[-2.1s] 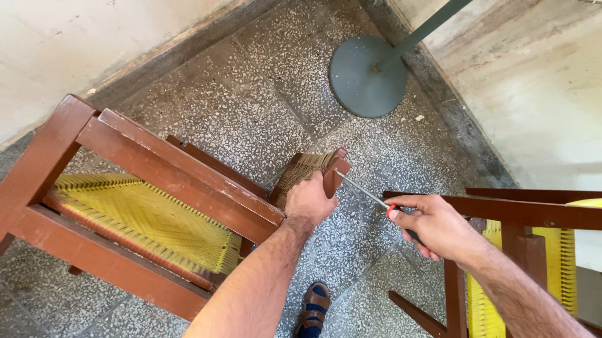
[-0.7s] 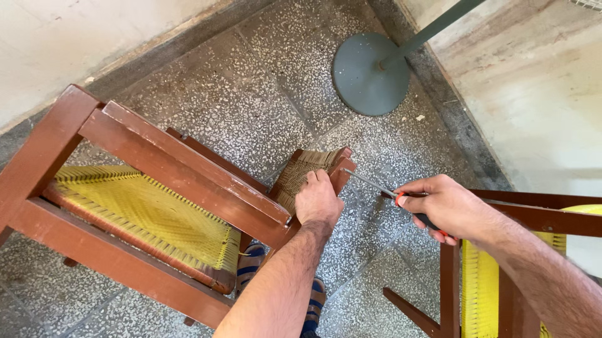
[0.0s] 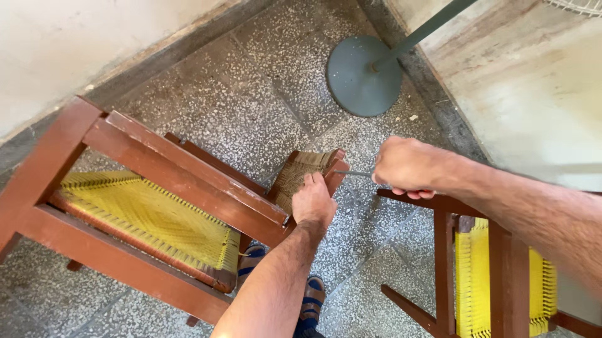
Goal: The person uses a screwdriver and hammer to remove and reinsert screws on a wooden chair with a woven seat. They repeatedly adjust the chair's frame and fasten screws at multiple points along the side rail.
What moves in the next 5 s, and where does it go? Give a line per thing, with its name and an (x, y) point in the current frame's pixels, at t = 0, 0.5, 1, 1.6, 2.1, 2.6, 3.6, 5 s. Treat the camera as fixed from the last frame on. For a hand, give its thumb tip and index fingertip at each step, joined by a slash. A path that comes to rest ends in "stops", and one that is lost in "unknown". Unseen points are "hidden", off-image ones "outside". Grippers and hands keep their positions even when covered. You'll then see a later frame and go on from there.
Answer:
screwdriver with red and black handle: (376, 176) (370, 171) (376, 177) (362, 179) (378, 207) (303, 239) (389, 162) (341, 189)
brown woven chair backrest panel: (303, 174) (302, 171) (300, 171) (299, 172) (300, 165) (300, 177) (331, 162) (299, 175)
left hand: (329, 198)/(318, 181) (328, 197)/(319, 183) (328, 197)/(319, 181) (329, 199)/(317, 186) (333, 201)/(333, 140) (313, 198)/(334, 150) (321, 192)/(301, 168) (294, 193)/(287, 184)
right hand: (379, 176)/(395, 191) (389, 189)/(394, 181) (383, 179)/(398, 182) (371, 194)/(380, 196) (359, 215)/(363, 215) (309, 209)/(302, 218) (363, 154)/(371, 158) (331, 188)/(330, 188)

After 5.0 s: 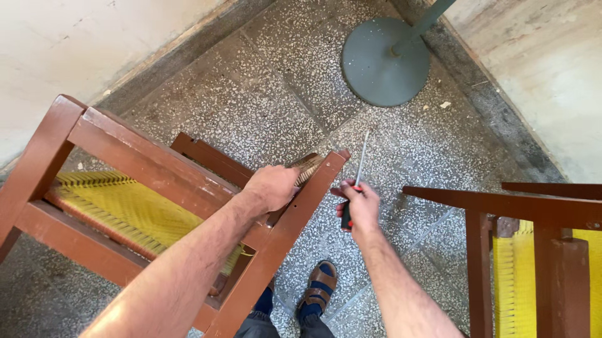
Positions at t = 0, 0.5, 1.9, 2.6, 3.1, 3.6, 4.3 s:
screwdriver with red and black handle: (356, 186) (345, 185) (349, 141) (350, 140) (360, 175) (351, 178) (344, 139)
brown woven chair backrest panel: (305, 171) (321, 190) (317, 127) (303, 146) (301, 165) stops
left hand: (298, 191)/(292, 181) (320, 162)/(313, 178) (313, 180)/(298, 138) (305, 134)/(314, 120) (290, 169)/(278, 169) (310, 212)/(296, 178) (314, 208)/(304, 166)
right hand: (344, 185)/(343, 184) (350, 178)/(336, 177) (330, 144)/(338, 130) (340, 153)/(336, 138) (343, 174)/(350, 161) (335, 179)/(343, 162) (336, 167)/(335, 147)

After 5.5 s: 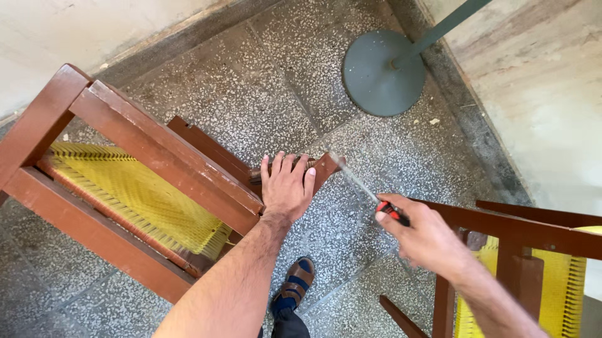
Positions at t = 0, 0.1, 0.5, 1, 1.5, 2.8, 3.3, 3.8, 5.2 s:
screwdriver with red and black handle: (376, 200) (378, 202) (381, 196) (381, 192) (381, 192) (351, 163) (370, 181) (386, 191) (340, 208)
brown woven chair backrest panel: (292, 169) (291, 168) (291, 168) (290, 170) (289, 171) (274, 167) (271, 164) (292, 163) (316, 184)
left hand: (311, 170)/(303, 154) (310, 170)/(303, 155) (310, 170)/(302, 155) (310, 169)/(302, 157) (310, 169)/(303, 156) (320, 198)/(311, 156) (321, 193)/(311, 151) (318, 191)/(301, 161) (317, 196)/(298, 176)
right hand: (379, 220)/(381, 211) (377, 216)/(381, 202) (380, 205)/(384, 203) (381, 200)/(385, 197) (380, 197)/(385, 197) (357, 167)/(355, 165) (372, 187)/(368, 180) (379, 206)/(384, 205) (310, 220)/(325, 208)

